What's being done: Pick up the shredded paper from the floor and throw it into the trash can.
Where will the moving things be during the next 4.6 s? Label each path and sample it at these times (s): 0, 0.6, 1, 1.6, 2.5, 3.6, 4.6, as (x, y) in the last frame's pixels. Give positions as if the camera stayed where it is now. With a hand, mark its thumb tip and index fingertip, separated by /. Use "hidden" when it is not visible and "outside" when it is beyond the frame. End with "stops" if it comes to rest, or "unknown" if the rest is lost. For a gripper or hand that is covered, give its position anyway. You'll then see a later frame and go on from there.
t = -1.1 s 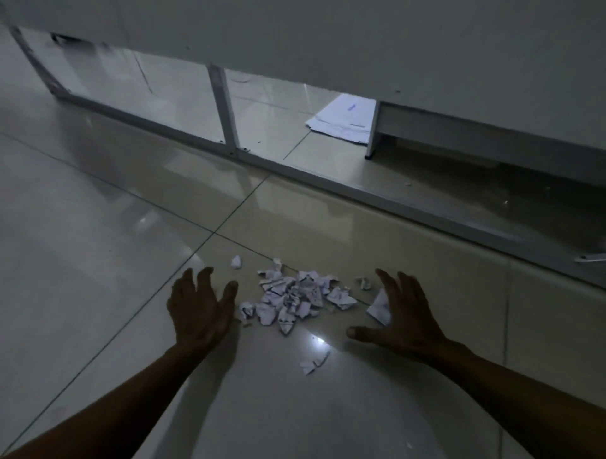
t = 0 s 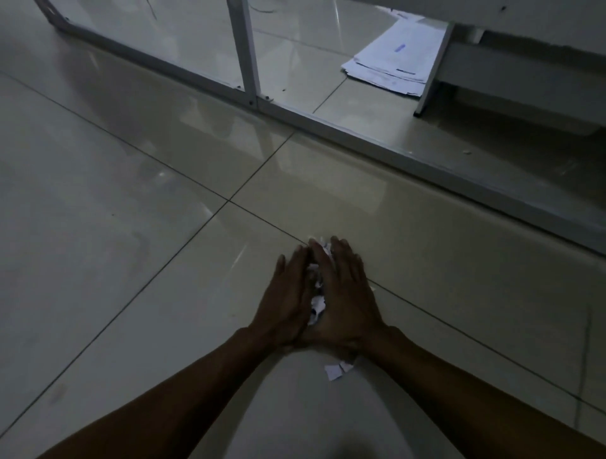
bunch of shredded white paper: (318, 284) (308, 295) (307, 302) (398, 282) (466, 349) (506, 396) outside
small crumpled white paper scrap: hidden (294, 218) (294, 218) (294, 218) (288, 317) hidden hidden
left hand: (323, 278)/(316, 245) (300, 258)/(265, 228) (280, 211)/(280, 198) (298, 267)/(309, 268) (294, 278)/(292, 302) (345, 368)/(344, 369) outside
right hand: (283, 328)/(316, 236) (287, 314)/(295, 275) (296, 305)/(306, 301) (389, 257)/(395, 288) (460, 311)/(473, 338) (502, 351)/(501, 386) outside

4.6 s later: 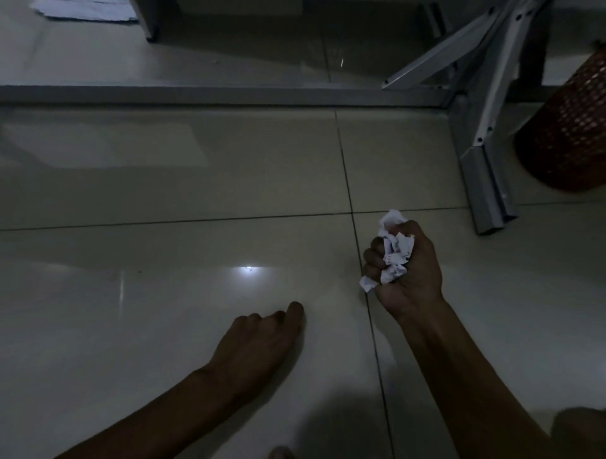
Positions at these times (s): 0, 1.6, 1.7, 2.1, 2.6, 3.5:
bunch of shredded white paper: (393, 250) hidden hidden outside stops

